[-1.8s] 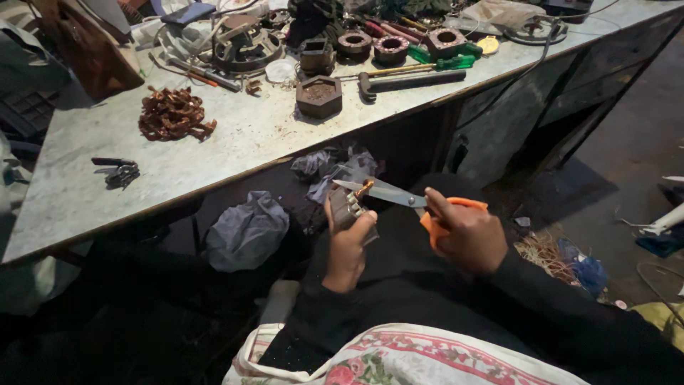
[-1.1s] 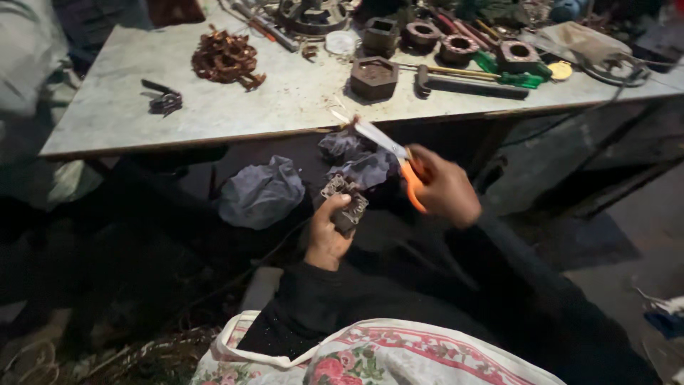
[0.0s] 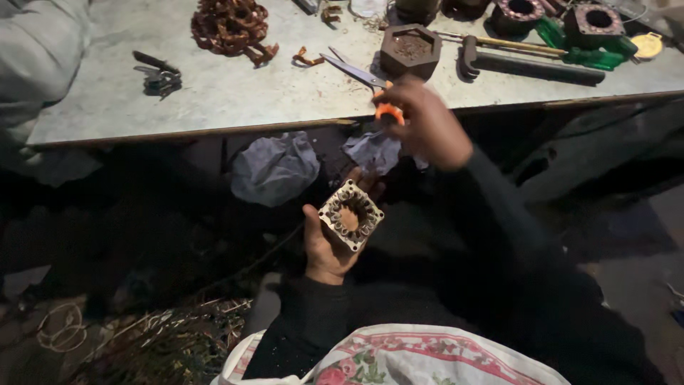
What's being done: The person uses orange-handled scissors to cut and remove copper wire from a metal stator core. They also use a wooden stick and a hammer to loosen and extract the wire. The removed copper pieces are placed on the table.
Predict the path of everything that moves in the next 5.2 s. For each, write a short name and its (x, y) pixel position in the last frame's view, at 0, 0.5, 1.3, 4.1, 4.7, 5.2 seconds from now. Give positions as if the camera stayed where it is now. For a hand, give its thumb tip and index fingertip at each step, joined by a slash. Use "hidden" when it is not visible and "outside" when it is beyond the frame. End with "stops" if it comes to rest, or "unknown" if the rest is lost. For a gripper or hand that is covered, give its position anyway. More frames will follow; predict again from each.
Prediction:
square metal stator core: (351, 215) (385, 217) (411, 218) outside hidden hidden
left hand: (303, 208)/(360, 175) (352, 199)/(406, 170) (380, 196)/(435, 169) (382, 132)/(392, 129) (334, 53)/(314, 22) (300, 61)/(297, 42)
right hand: (380, 131)/(377, 107) (410, 214)/(411, 198) (439, 213)/(439, 200) (652, 375)/outside (546, 238)/(547, 217) (418, 151)/(410, 124)

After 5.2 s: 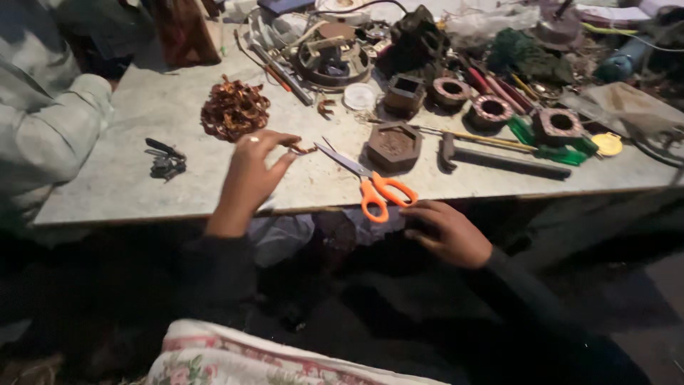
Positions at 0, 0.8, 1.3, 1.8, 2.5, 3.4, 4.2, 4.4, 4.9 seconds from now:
bent copper wire piece with insulation: (325, 107) (311, 106) (321, 93) (316, 101) (320, 100) (319, 92) stops
left hand: (294, 158)/(292, 141) (312, 109)/(309, 111) (315, 101)/(316, 89) (312, 102)/(314, 95) (310, 100)/(313, 95) (312, 98)/(312, 89) (317, 94)/(318, 87) (320, 97)/(321, 90) (309, 91)/(315, 84)
right hand: (411, 239)/(402, 212) (325, 119)/(325, 116) (328, 97)/(330, 87) (341, 102)/(334, 92) (329, 92)/(331, 90) (326, 107)/(325, 112) (332, 96)/(329, 88) (328, 105)/(329, 96) (342, 86)/(346, 87)

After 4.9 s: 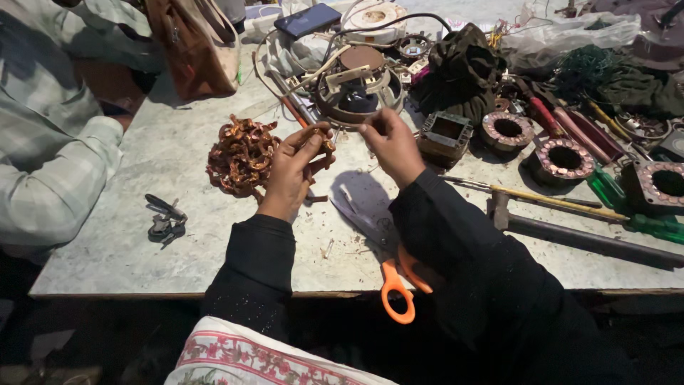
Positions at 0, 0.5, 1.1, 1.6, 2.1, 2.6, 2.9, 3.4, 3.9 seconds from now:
orange-handled scissors: (389, 255) (389, 255) (389, 255) (389, 255) (389, 255) (389, 255) (368, 230) (379, 218) (386, 206)
U-shaped copper wire piece: (315, 198) (315, 198) (315, 198) (315, 198) (315, 198) (315, 198) (315, 198) (315, 198) (295, 193)
bent copper wire piece with insulation: (325, 144) (332, 150) (331, 152) (327, 153) (321, 154) (236, 140) hidden hidden hidden
left hand: (316, 138)/(324, 128) (328, 150)/(333, 136) (328, 148)/(333, 137) (323, 145)/(327, 138) (314, 141)/(317, 133) (250, 144)/(222, 126) (248, 128)/(211, 119) (249, 125)/(233, 119) (250, 141)/(242, 128)
right hand: (360, 125)/(365, 125) (339, 151)/(341, 145) (341, 151)/(342, 144) (334, 159)/(338, 156) (345, 160)/(345, 147) (347, 167)/(347, 155) (372, 291)/(345, 250) (387, 257)/(372, 230) (286, 248)/(284, 191)

